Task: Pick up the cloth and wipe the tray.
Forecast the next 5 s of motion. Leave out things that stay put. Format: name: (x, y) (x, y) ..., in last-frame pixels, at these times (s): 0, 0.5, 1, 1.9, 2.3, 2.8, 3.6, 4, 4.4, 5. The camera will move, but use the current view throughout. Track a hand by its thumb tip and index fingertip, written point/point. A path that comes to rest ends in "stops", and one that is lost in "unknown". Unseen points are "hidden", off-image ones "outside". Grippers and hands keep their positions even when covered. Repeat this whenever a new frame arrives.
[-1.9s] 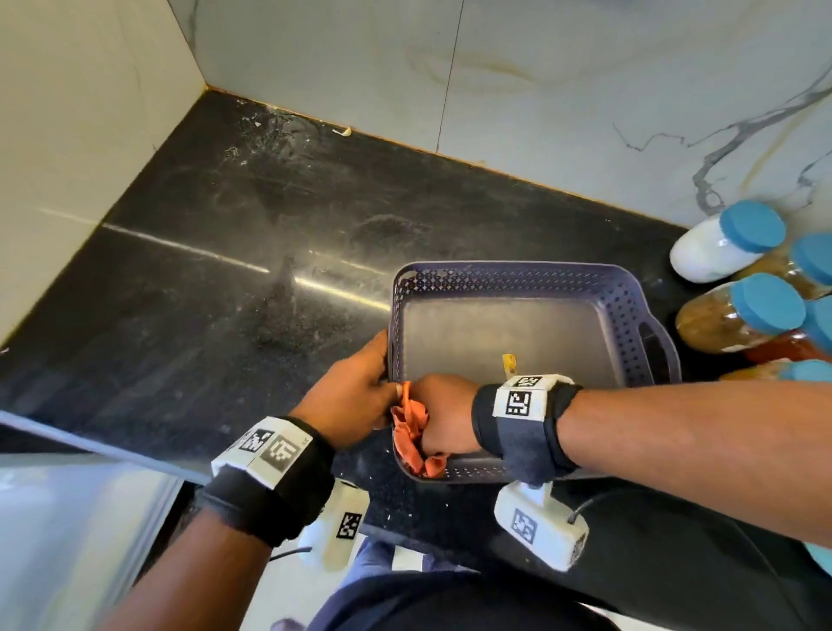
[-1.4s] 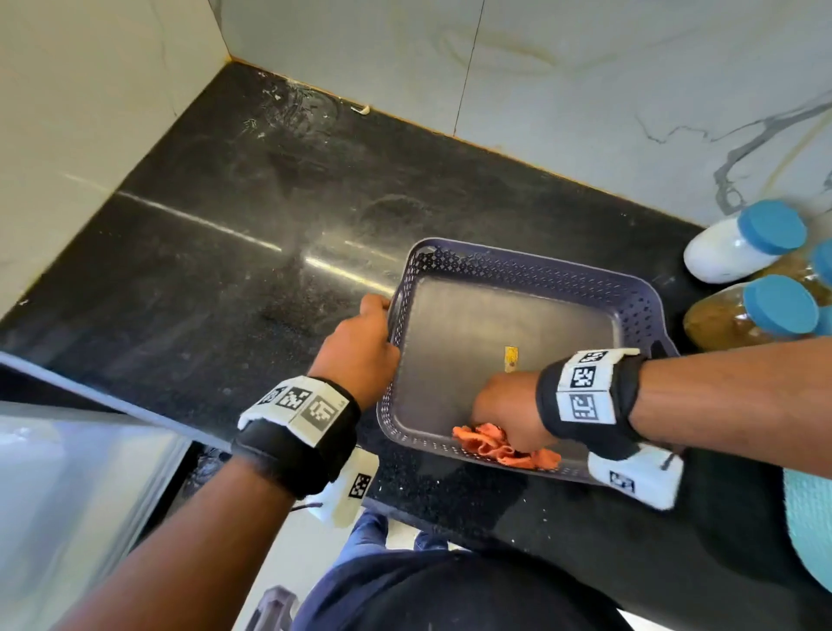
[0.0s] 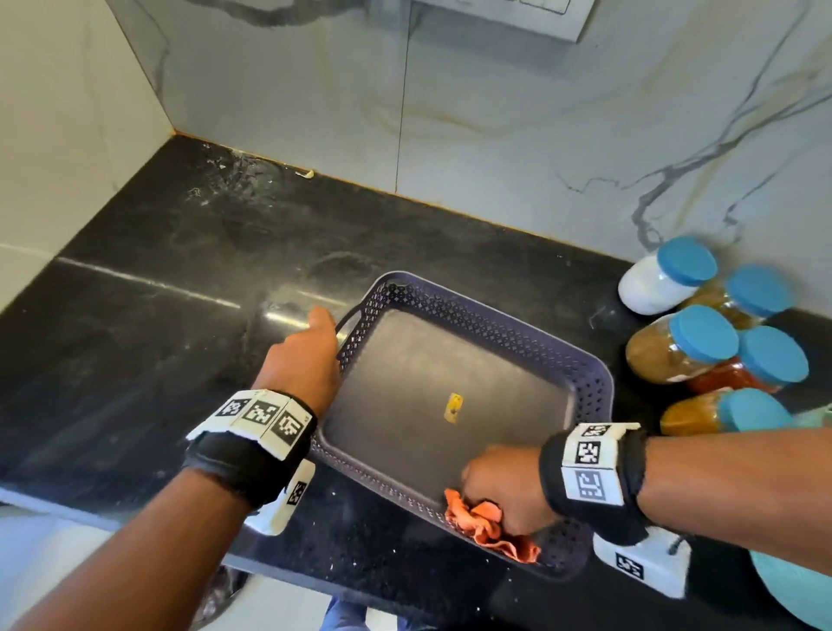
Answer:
purple perforated plastic tray: (458, 414) (421, 397) (426, 403) (431, 404) (431, 406) (427, 392) (419, 373) (425, 367) (419, 367) (428, 380)
orange cloth: (486, 526) (362, 463) (402, 502) (432, 557) (350, 435) (399, 548) (443, 491) (368, 500) (491, 472) (342, 474)
left hand: (322, 353)/(328, 337) (295, 376)/(268, 360) (278, 396)/(267, 381) (291, 391)/(279, 375) (307, 389)/(293, 382) (304, 377)/(294, 368) (323, 418)/(311, 420) (328, 415)/(320, 416) (318, 398)/(306, 399) (294, 366)/(256, 363)
right hand: (500, 508)/(502, 514) (380, 451)/(380, 459) (419, 519)/(433, 510) (468, 536)/(461, 555) (350, 409)/(349, 412) (427, 517)/(424, 542) (460, 478)/(458, 488) (387, 486)/(389, 497) (510, 451)/(512, 464) (344, 486)/(339, 480)

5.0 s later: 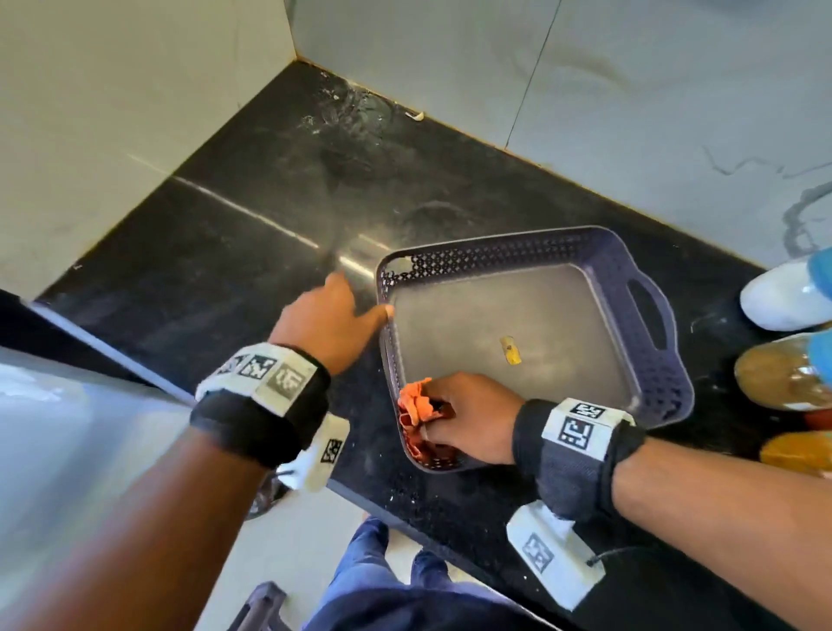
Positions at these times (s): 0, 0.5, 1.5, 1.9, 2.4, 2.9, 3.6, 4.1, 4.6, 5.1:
purple perforated plastic tray: (523, 345) (518, 354) (519, 357) (521, 359) (514, 364) (493, 348) (511, 338) (524, 351) (516, 350) (514, 354)
orange cloth: (420, 416) (496, 440) (512, 431) (436, 418) (544, 467) (552, 467) (575, 455) (559, 302) (528, 290) (431, 304)
left hand: (391, 304)/(353, 294) (378, 328)/(369, 330) (415, 325)/(381, 309) (371, 336)/(369, 327) (364, 335)/(368, 324) (356, 310)/(350, 294) (359, 321)/(361, 309) (406, 342)/(357, 342) (408, 300)/(397, 279) (410, 294)/(397, 270)
right hand: (421, 427)/(416, 421) (515, 426)/(513, 438) (535, 431)/(530, 432) (461, 429)/(457, 431) (554, 450)/(558, 474) (581, 459)/(576, 476) (606, 453)/(604, 461) (561, 321)/(576, 304) (526, 304)/(527, 289) (440, 301)/(447, 299)

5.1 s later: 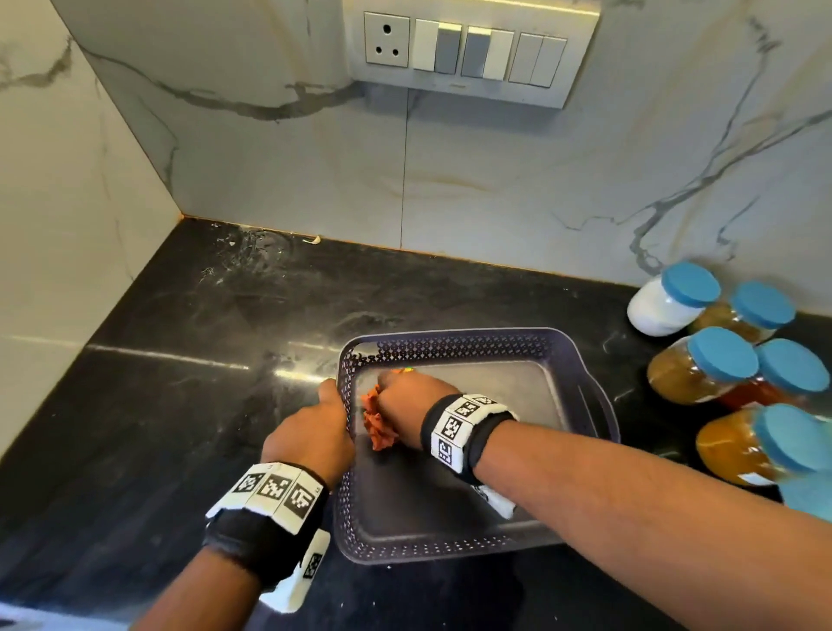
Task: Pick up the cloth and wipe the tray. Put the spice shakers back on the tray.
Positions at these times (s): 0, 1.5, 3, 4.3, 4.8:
purple perforated plastic tray: (468, 445) (515, 378) (524, 382) stops
orange cloth: (377, 419) (558, 381) outside outside outside
blue-lidded jar of brown spice: (699, 366) (699, 366) (699, 366) (725, 371) (736, 376)
left hand: (353, 420)/(334, 400) (429, 348)/(401, 321) outside (740, 383)/(722, 319) (758, 394)/(728, 335)
right hand: (384, 414)/(390, 407) (568, 379)/(569, 382) outside (785, 475)/(783, 403) (788, 476)/(786, 411)

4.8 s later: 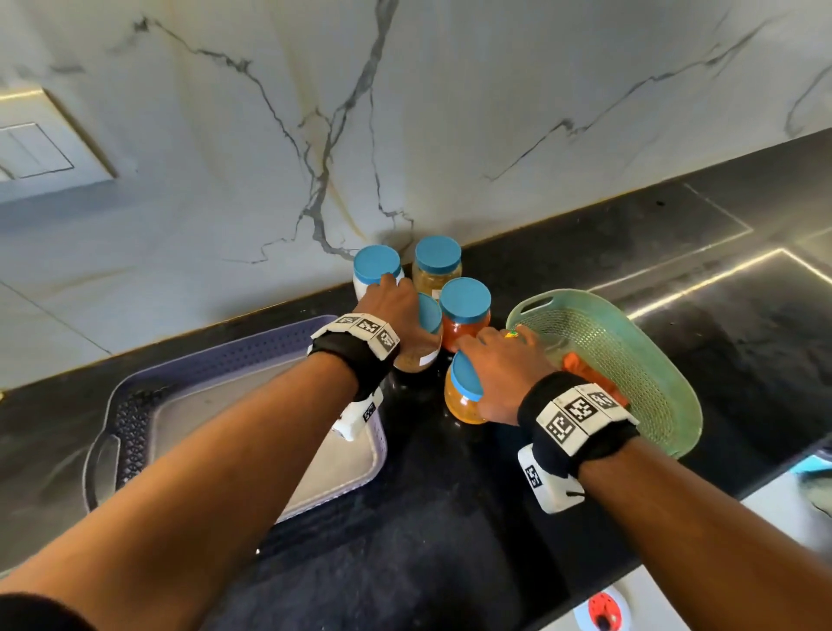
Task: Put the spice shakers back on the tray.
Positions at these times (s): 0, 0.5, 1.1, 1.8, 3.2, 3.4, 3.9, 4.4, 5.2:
blue-lidded jar of brown spice: (419, 334) (231, 348) (166, 403) (152, 406) (138, 395) stops
blue-lidded jar of yellow spice: (465, 388) (402, 329) (223, 385) (216, 386) (225, 372) stops
blue-lidded jar of red spice: (464, 312) (464, 312) (464, 312) (464, 312) (453, 315) (400, 296) (294, 359) (287, 366) (300, 357)
left hand: (439, 341)/(407, 300) (222, 369)/(220, 303) (159, 417)/(153, 360) (150, 436)/(146, 340) (279, 347)/(290, 324) (244, 350)/(251, 321) (186, 359)/(180, 315) (205, 358)/(192, 314) (396, 278)/(371, 235)
right hand: (472, 402)/(457, 347) (390, 349)/(391, 274) (204, 401)/(208, 341) (182, 423)/(208, 329) (453, 330)/(452, 280) (397, 314)/(398, 262) (290, 373)/(295, 331) (284, 390)/(280, 323) (451, 281)/(437, 234)

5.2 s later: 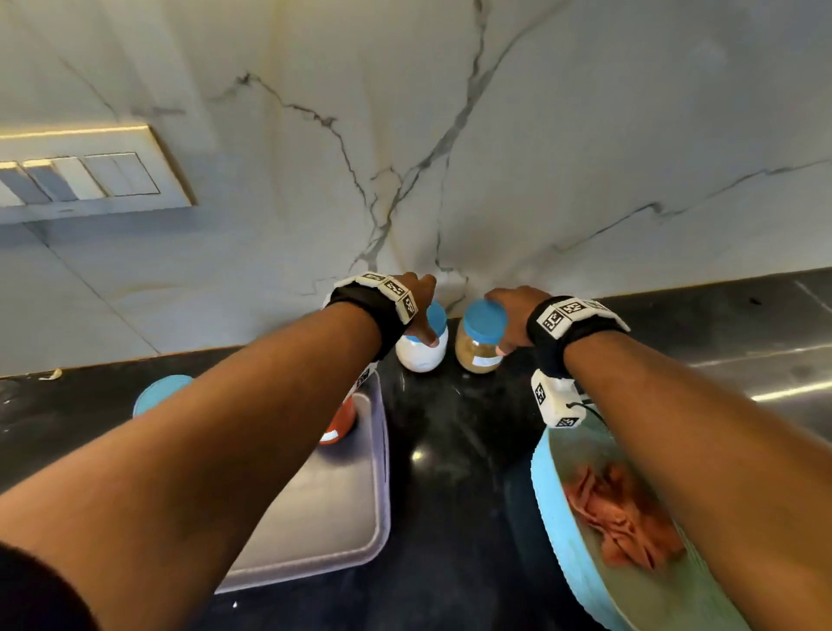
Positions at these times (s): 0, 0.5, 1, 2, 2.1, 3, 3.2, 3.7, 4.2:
purple perforated plastic tray: (293, 488) (293, 488) (293, 488) (293, 488) (293, 488) (293, 488) (281, 474) (290, 442) (297, 420)
blue-lidded jar of white powder: (422, 341) (427, 344) (355, 362) (143, 520) (145, 517) (110, 518) stops
blue-lidded jar of olive-tan spice: (481, 336) (489, 339) (456, 320) (148, 557) (152, 559) (39, 597) stops
left hand: (438, 339)/(422, 288) (428, 354)/(426, 306) (360, 367)/(361, 297) (172, 516)/(197, 436) (173, 513)/(202, 435) (138, 519)/(162, 481) (162, 580)/(178, 570) (192, 544)/(207, 535) (204, 506)/(229, 492)
right hand: (497, 352)/(491, 298) (490, 353)/(488, 318) (456, 326)/(470, 274) (254, 516)/(263, 438) (259, 513)/(267, 439) (278, 509)/(288, 493) (276, 580)/(287, 561) (317, 509)/(319, 507) (314, 479)/(318, 479)

